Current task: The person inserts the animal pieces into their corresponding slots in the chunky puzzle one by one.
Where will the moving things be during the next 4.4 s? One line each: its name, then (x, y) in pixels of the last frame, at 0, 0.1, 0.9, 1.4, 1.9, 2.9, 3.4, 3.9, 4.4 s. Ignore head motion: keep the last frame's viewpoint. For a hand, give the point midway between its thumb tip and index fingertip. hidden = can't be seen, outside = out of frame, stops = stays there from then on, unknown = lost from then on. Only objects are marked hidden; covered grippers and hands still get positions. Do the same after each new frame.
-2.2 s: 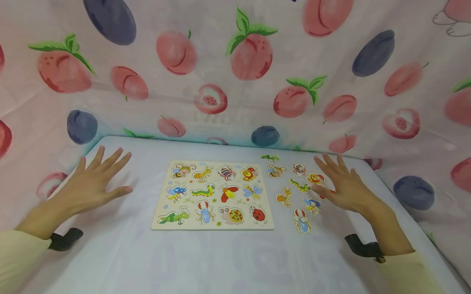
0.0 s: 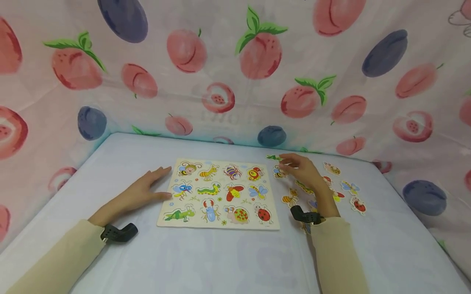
striped bee puzzle piece: (280, 171) (280, 171) (280, 172) (279, 173) (279, 172) (278, 172) (276, 168) (269, 163) (257, 160)
right hand: (280, 161) (281, 163) (281, 170) (281, 170) (281, 170) (279, 171) (277, 167) (271, 162) (258, 159)

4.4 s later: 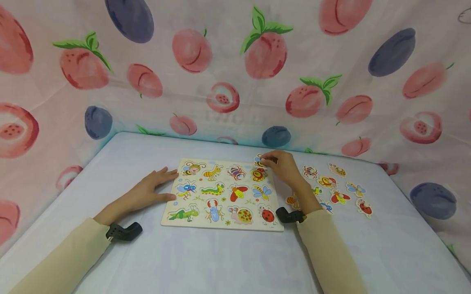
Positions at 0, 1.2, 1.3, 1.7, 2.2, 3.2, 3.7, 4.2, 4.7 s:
striped bee puzzle piece: (261, 161) (229, 154) (226, 155) (213, 156) (199, 159) (188, 166) stops
right hand: (263, 160) (231, 154) (228, 154) (216, 155) (201, 158) (191, 164) stops

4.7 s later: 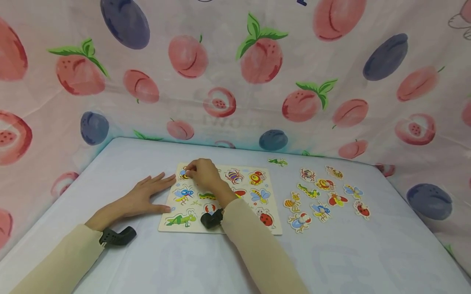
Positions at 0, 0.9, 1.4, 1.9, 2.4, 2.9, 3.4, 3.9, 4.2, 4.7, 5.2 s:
right hand: (187, 171) (189, 173) (191, 173) (191, 171) (208, 165) (234, 169) (264, 175) (288, 186) (292, 191) (293, 200) (293, 202)

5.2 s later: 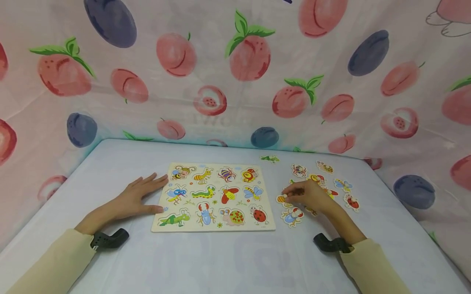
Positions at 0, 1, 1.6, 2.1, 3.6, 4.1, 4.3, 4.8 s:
orange ant puzzle piece: (284, 198) (284, 198) (283, 191) (268, 180) (230, 168) (220, 167) (217, 166) (208, 167)
right hand: (285, 197) (284, 196) (282, 189) (267, 179) (229, 167) (221, 166) (218, 165) (210, 165)

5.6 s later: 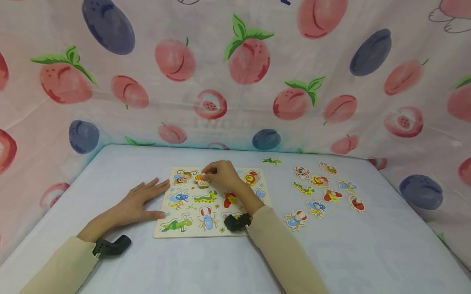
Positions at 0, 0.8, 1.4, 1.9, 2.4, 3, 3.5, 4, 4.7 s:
right hand: (203, 176) (202, 178) (202, 179) (202, 180) (202, 180) (209, 179) (230, 167) (251, 158) (289, 153)

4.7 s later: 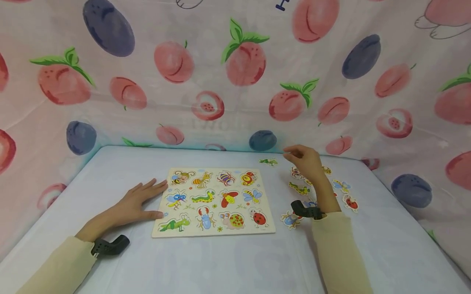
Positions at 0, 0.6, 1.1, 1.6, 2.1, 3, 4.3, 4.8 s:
striped spider puzzle piece: (296, 173) (296, 173) (297, 171) (297, 171) (295, 171) (287, 166) (249, 157) (236, 158)
right hand: (284, 153) (294, 165) (298, 169) (299, 171) (298, 170) (289, 163) (251, 156) (236, 158)

